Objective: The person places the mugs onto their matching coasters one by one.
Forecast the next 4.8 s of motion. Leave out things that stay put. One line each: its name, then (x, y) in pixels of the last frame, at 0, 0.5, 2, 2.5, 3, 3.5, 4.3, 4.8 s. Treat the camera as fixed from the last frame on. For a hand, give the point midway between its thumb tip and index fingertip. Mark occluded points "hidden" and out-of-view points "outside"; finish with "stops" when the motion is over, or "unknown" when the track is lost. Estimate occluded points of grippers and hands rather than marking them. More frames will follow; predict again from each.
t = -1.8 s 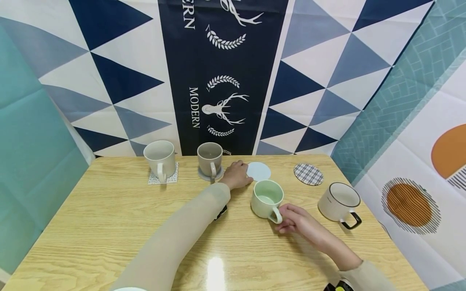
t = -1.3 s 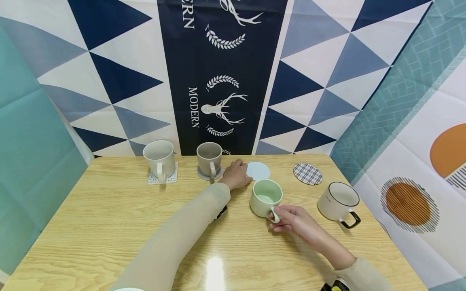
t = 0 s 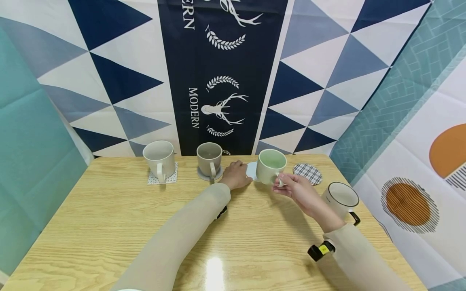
light green mug: (271, 167) (264, 160) (259, 161) stops
right hand: (285, 179) (279, 169) (274, 168) (274, 170) (274, 171) (274, 170) (278, 169) (284, 170)

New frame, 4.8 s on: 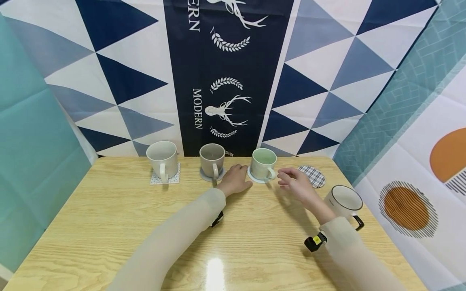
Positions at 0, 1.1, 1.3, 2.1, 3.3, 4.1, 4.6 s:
left hand: (257, 175) (265, 179) (269, 182) (286, 191) (307, 191) (309, 181) (309, 179)
right hand: (287, 172) (312, 184) (314, 189) (336, 203) (372, 209) (372, 213) (369, 212)

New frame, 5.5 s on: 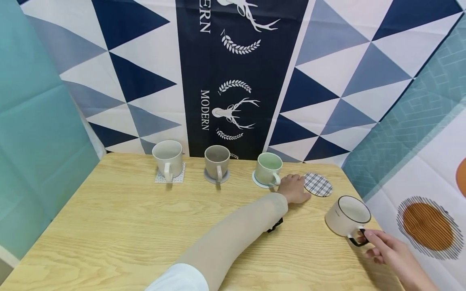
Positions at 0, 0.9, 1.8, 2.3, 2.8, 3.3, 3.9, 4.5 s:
white mug with black rim and handle: (348, 217) (347, 216) (347, 216) (344, 203) (333, 185) (328, 179) (322, 178) (322, 179)
right hand: (371, 231) (364, 234) (364, 236) (362, 223) (349, 202) (344, 192) stops

